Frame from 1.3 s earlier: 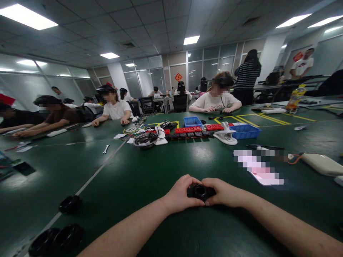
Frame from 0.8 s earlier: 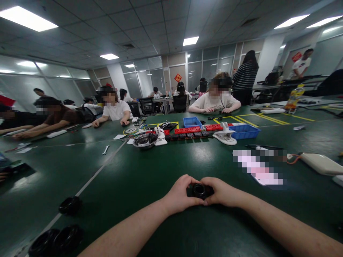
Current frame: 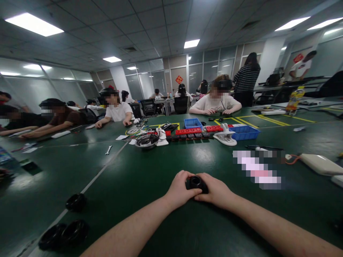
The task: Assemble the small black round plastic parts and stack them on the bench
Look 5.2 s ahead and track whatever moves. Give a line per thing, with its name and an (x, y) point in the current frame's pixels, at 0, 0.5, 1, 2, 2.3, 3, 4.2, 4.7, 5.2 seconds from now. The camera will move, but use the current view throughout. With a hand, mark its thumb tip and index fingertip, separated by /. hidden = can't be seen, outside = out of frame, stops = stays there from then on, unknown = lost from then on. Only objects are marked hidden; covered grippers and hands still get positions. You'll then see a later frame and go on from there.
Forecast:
black round plastic part: (196, 183) (199, 186) (198, 186) (195, 181) (197, 183) (199, 188) (197, 185) (195, 183) (199, 189)
left hand: (200, 192)/(195, 180) (204, 198)/(199, 183) (203, 196)/(199, 182) (200, 189)/(194, 179) (201, 193)/(196, 181) (203, 200)/(200, 185) (202, 194)/(197, 183) (200, 190)/(194, 180) (204, 201)/(200, 187)
right hand: (198, 197)/(195, 181) (202, 199)/(198, 188) (202, 199)/(200, 189) (196, 189)/(201, 185) (197, 200)/(197, 182) (204, 202)/(201, 193) (200, 199)/(203, 188) (196, 192)/(200, 186) (204, 205)/(202, 193)

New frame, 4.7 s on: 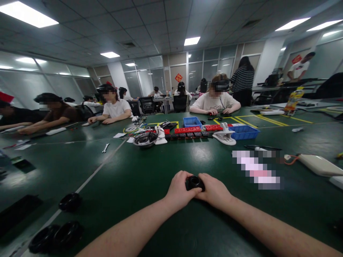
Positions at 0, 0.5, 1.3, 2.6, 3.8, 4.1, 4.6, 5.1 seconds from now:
black round plastic part: (194, 183) (199, 190) (198, 189) (197, 186) (196, 186) (196, 187) (196, 185) (193, 181)
left hand: (199, 190)/(194, 180) (204, 202)/(199, 187) (205, 202)/(200, 186) (200, 195)/(197, 182) (202, 198)/(198, 184) unknown
right hand: (195, 192)/(199, 186) (203, 206)/(201, 193) (202, 205)/(199, 191) (201, 200)/(193, 182) (202, 199)/(196, 188) (202, 200)/(197, 188) (200, 199)/(202, 188) (196, 188)/(199, 184)

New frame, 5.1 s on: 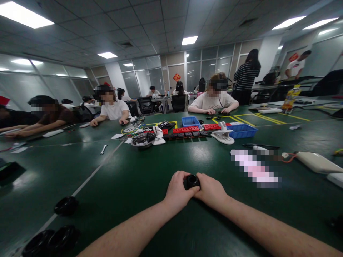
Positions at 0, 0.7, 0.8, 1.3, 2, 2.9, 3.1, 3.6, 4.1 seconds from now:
black round plastic part: (191, 181) (200, 194) (199, 194) (199, 192) (193, 182) (195, 186) stops
left hand: (197, 188)/(191, 179) (204, 210)/(201, 191) (204, 210)/(201, 190) (205, 208)/(199, 189) (198, 190)/(192, 179) (201, 199)/(196, 183) (202, 200)/(196, 183) (202, 200)/(196, 183) (200, 196)/(194, 182)
right hand: (194, 189)/(197, 185) (206, 211)/(197, 196) (206, 212)/(197, 197) (204, 210)/(200, 195) (195, 191)/(198, 186) (200, 199)/(196, 189) (200, 199)/(195, 187) (200, 198)/(195, 187) (198, 197)/(200, 188)

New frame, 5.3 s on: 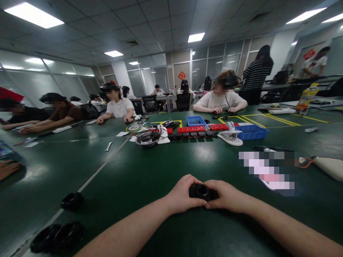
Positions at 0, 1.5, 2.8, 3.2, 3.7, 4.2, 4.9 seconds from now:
left hand: (206, 205)/(202, 188) (207, 202)/(202, 185) (206, 210)/(204, 190) (207, 210)/(204, 189) (210, 208)/(203, 190) (205, 198)/(198, 185) (205, 206)/(202, 188)
right hand: (208, 208)/(202, 195) (203, 203)/(204, 191) (209, 211)/(202, 198) (209, 211)/(203, 198) (206, 210)/(206, 194) (201, 198)/(205, 190) (207, 209)/(199, 189)

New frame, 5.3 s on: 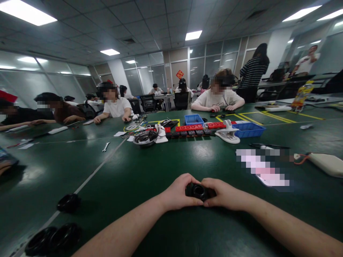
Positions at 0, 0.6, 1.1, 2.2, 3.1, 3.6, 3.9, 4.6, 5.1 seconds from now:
black round plastic part: (199, 191) (199, 192) (195, 184) (199, 193) (198, 189) (196, 184) (199, 191) (198, 190) (198, 188)
left hand: (202, 205)/(200, 188) (204, 207)/(200, 187) (201, 192)/(195, 181) (202, 208)/(200, 189) (203, 204)/(198, 186) (201, 194)/(196, 181) (201, 205)/(199, 187) (202, 206)/(200, 187) (204, 200)/(197, 185)
right hand: (206, 206)/(203, 196) (205, 207)/(201, 193) (197, 193)/(202, 186) (205, 208)/(201, 195) (200, 204)/(202, 192) (197, 197)/(200, 188) (205, 205)/(201, 194) (205, 205)/(201, 195) (201, 202)/(203, 190)

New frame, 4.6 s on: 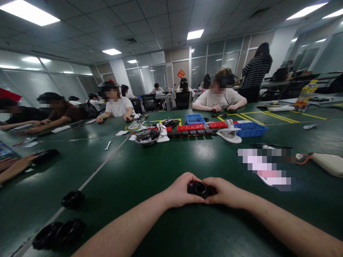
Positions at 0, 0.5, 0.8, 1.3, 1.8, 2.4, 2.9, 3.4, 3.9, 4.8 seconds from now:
black round plastic part: (200, 188) (200, 186) (197, 180) (198, 181) (201, 187) (201, 190) (201, 189) (199, 183) (201, 189) (201, 189)
left hand: (204, 204)/(201, 185) (206, 198)/(199, 183) (202, 189)/(196, 178) (203, 189)/(197, 177) (206, 201)/(201, 185) (203, 203)/(203, 183) (204, 202)/(202, 185) (204, 193)/(197, 181) (203, 200)/(202, 184) (203, 201)/(202, 184)
right hand: (207, 203)/(202, 193) (202, 200)/(204, 188) (200, 188)/(202, 183) (198, 192)/(201, 183) (207, 202)/(202, 191) (208, 204)/(200, 192) (207, 204)/(201, 192) (199, 195)/(205, 186) (207, 204)/(199, 189) (208, 204)/(202, 193)

